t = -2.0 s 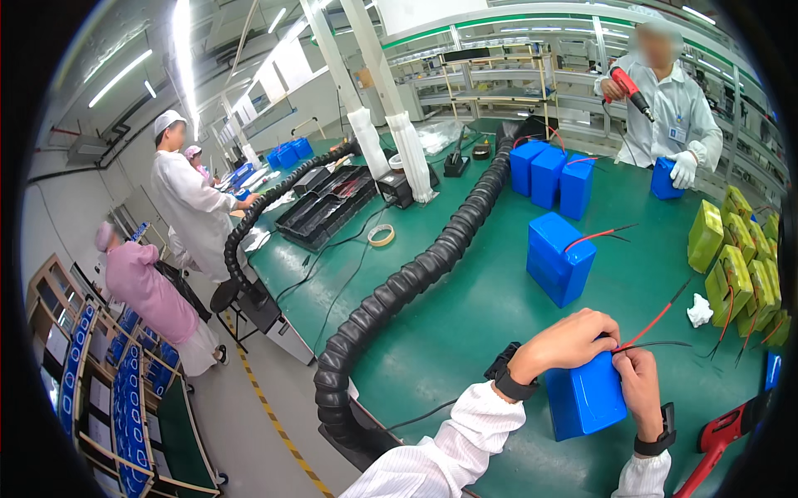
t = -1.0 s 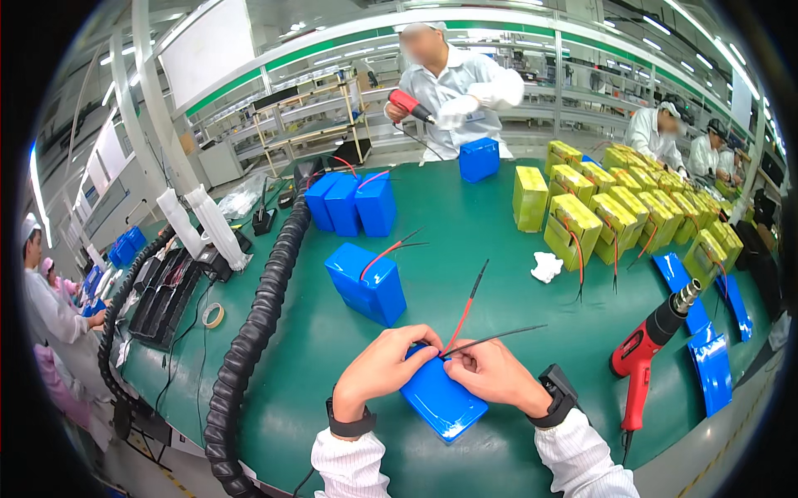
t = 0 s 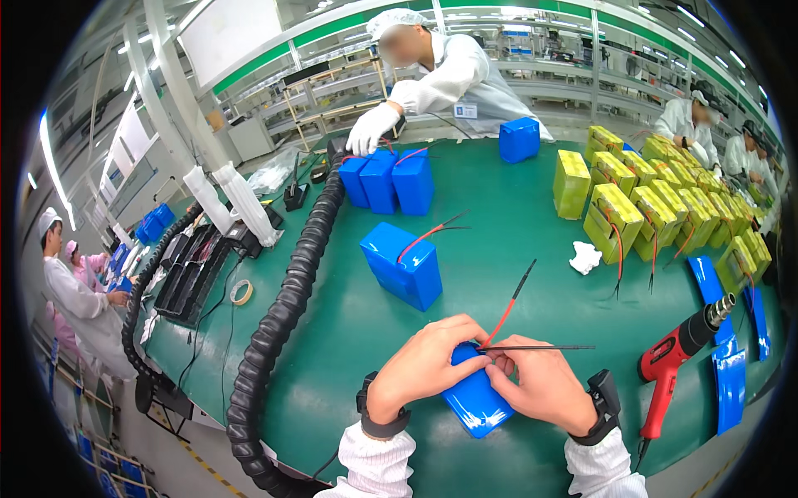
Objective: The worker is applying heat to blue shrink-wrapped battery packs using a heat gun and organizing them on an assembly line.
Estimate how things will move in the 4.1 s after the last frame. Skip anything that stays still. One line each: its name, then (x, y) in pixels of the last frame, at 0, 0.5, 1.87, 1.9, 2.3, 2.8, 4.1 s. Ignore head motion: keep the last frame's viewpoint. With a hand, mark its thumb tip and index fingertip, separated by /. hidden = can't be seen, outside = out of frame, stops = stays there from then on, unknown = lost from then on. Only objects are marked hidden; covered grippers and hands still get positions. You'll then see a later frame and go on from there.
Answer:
left hand: (483, 359)/(483, 344) (451, 353)/(453, 345) (451, 364)/(448, 356) (451, 364)/(448, 355) (454, 359)/(454, 349) (452, 362)/(447, 346) (428, 333)/(425, 328)
right hand: (492, 371)/(491, 355) (494, 370)/(483, 357) (489, 393)/(483, 370) (491, 393)/(485, 370) (492, 385)/(485, 364) (477, 369)/(461, 346) (436, 345)/(431, 338)

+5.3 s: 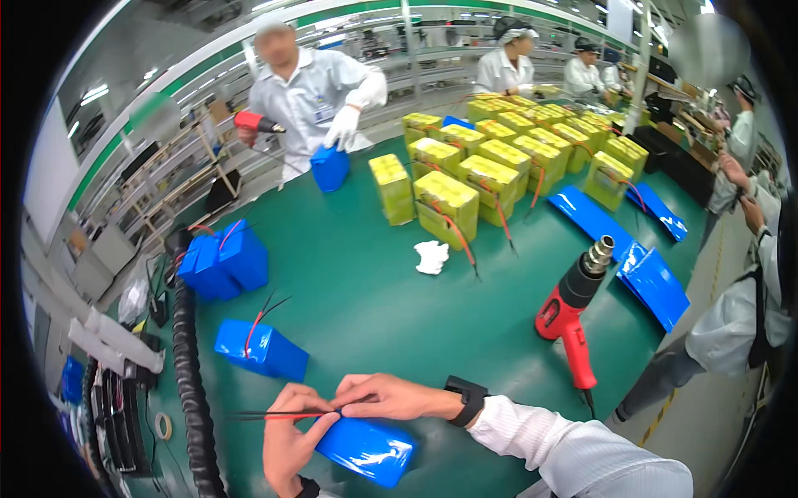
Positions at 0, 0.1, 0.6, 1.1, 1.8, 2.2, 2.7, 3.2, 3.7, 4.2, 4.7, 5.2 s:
blue shrink-wrapped battery pack: (367, 448) (365, 451) (367, 453) (364, 446) (367, 450) (371, 441) (383, 427) (336, 414) stops
left hand: (335, 421)/(324, 412) (336, 421)/(323, 411) (336, 421)/(323, 408) (336, 420)/(334, 407) (337, 422)/(339, 412) (350, 405)/(325, 387) (406, 448)/(369, 389) (343, 440)/(337, 422) (347, 427)/(340, 420) (353, 421)/(343, 412) (348, 428)/(338, 419) (352, 425)/(340, 412)
right hand: (344, 417)/(328, 413) (344, 418)/(325, 415) (345, 420)/(332, 418) (351, 406)/(342, 403) (359, 417)/(353, 412) (369, 414)/(337, 386) (404, 404)/(389, 383) (381, 424)/(351, 397) (373, 424)/(361, 413) (369, 415)/(364, 404) (358, 415)/(361, 403) (355, 411)/(355, 402)

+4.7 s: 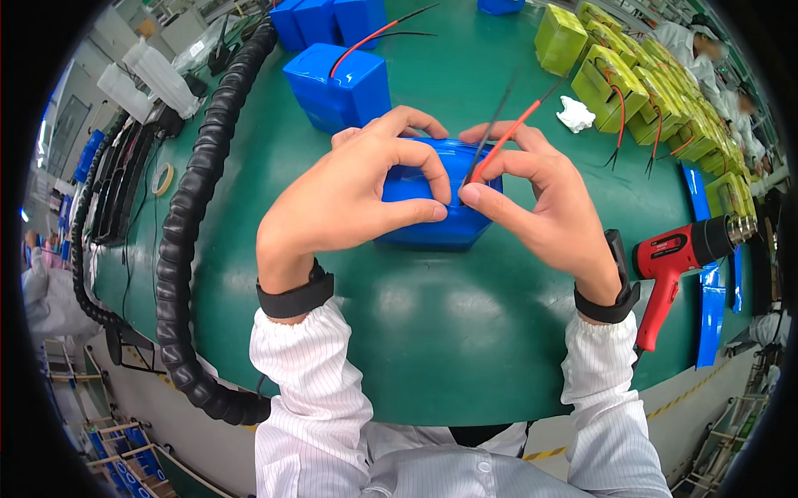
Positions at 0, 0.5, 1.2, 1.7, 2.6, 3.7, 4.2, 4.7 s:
blue shrink-wrapped battery pack: (436, 193) (431, 195) (438, 195) (439, 195) (440, 195) (443, 190) (429, 200) (415, 230)
left hand: (430, 218)/(425, 198) (439, 217)/(431, 192) (445, 218)/(437, 198) (444, 204)/(444, 197) (450, 208)/(444, 194) (457, 192)/(453, 177) (423, 200)/(449, 179) (434, 231)/(414, 181)
right hand: (466, 202)/(475, 190) (468, 193)/(472, 182) (484, 207)/(483, 192) (473, 199)/(469, 186) (474, 214)/(472, 197) (475, 185)/(476, 168) (475, 179)/(479, 160) (465, 170)/(462, 165)

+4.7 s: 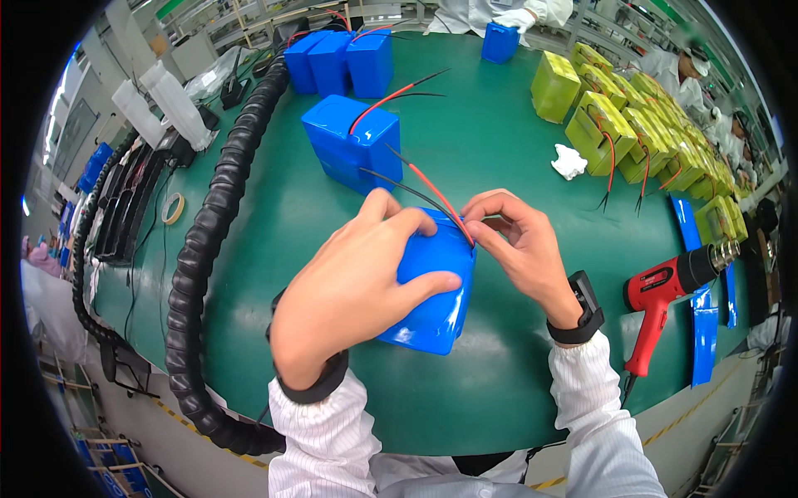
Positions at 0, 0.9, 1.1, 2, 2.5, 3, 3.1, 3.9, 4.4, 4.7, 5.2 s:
blue shrink-wrapped battery pack: (425, 281) (424, 286) (423, 287) (424, 286) (423, 287) (424, 289) (422, 290) (421, 290) (423, 286) (424, 305) (446, 319)
left hand: (443, 283)/(425, 238) (456, 264)/(440, 217) (456, 280)/(440, 219) (457, 275)/(445, 222) (458, 295)/(441, 230) (454, 274)/(442, 228) (454, 275)/(440, 228) (457, 290)/(440, 226) (456, 288)/(450, 204) (446, 305)/(444, 212) (434, 324)/(438, 288)
right hand: (469, 227)/(466, 221) (468, 250)/(466, 240) (466, 254)/(470, 242) (466, 253)/(470, 243) (473, 277)/(466, 228) (469, 274)/(459, 223) (470, 264)/(463, 226) (462, 258)/(461, 246) (459, 259)/(455, 244) (467, 267)/(452, 243) (438, 310)/(428, 293)

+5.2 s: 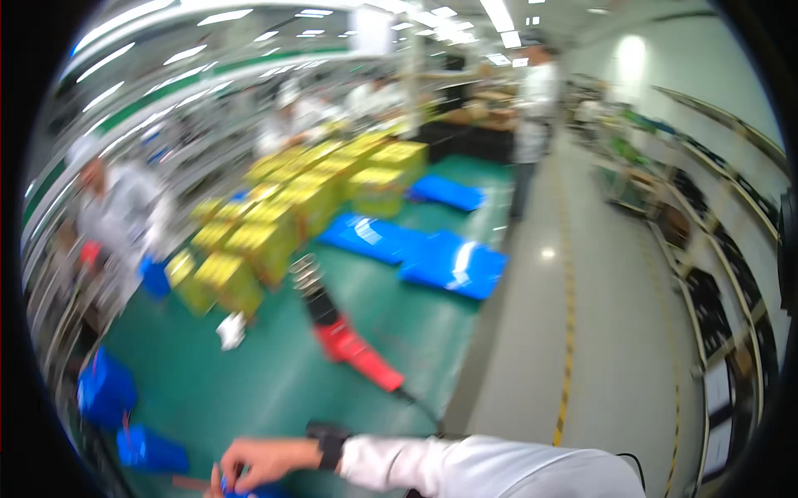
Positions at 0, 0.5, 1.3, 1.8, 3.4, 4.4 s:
blue shrink-wrapped battery pack: (253, 491) outside (307, 484) outside outside (276, 497)
red and black heat gun: (330, 326) (330, 326) (330, 326) (330, 326) (361, 301) (462, 263)
left hand: outside/(230, 482) outside/(248, 472) (294, 462)/(276, 434) (266, 488)/(260, 474) outside outside
right hand: (242, 491)/(235, 487) (266, 493)/(246, 483) (294, 453)/(279, 442) (294, 493)/(272, 462) (399, 342)/(391, 306) (494, 357)/(459, 293)

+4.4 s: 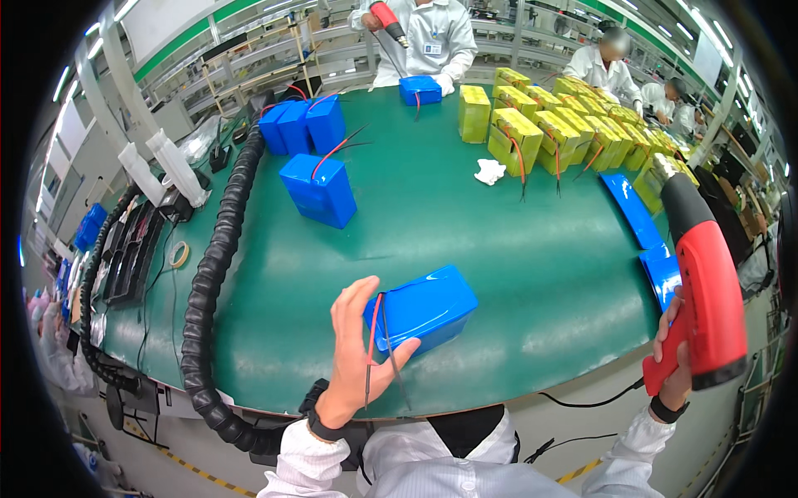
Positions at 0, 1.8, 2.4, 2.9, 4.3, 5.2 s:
blue shrink-wrapped battery pack: (421, 311) (441, 333) stops
red and black heat gun: (701, 268) (722, 246) (644, 283) (630, 281) (675, 257) (666, 271)
left hand: (415, 342)/(375, 281) (449, 399)/(397, 345) (393, 359)/(396, 339) (393, 346)/(403, 324) (415, 384)/(419, 346) (412, 373)/(427, 359)
right hand: (687, 339)/(683, 286) (733, 301)/(733, 289) (686, 310)/(691, 271) (669, 323)/(678, 283) (723, 295)/(703, 282) (707, 310)/(697, 289)

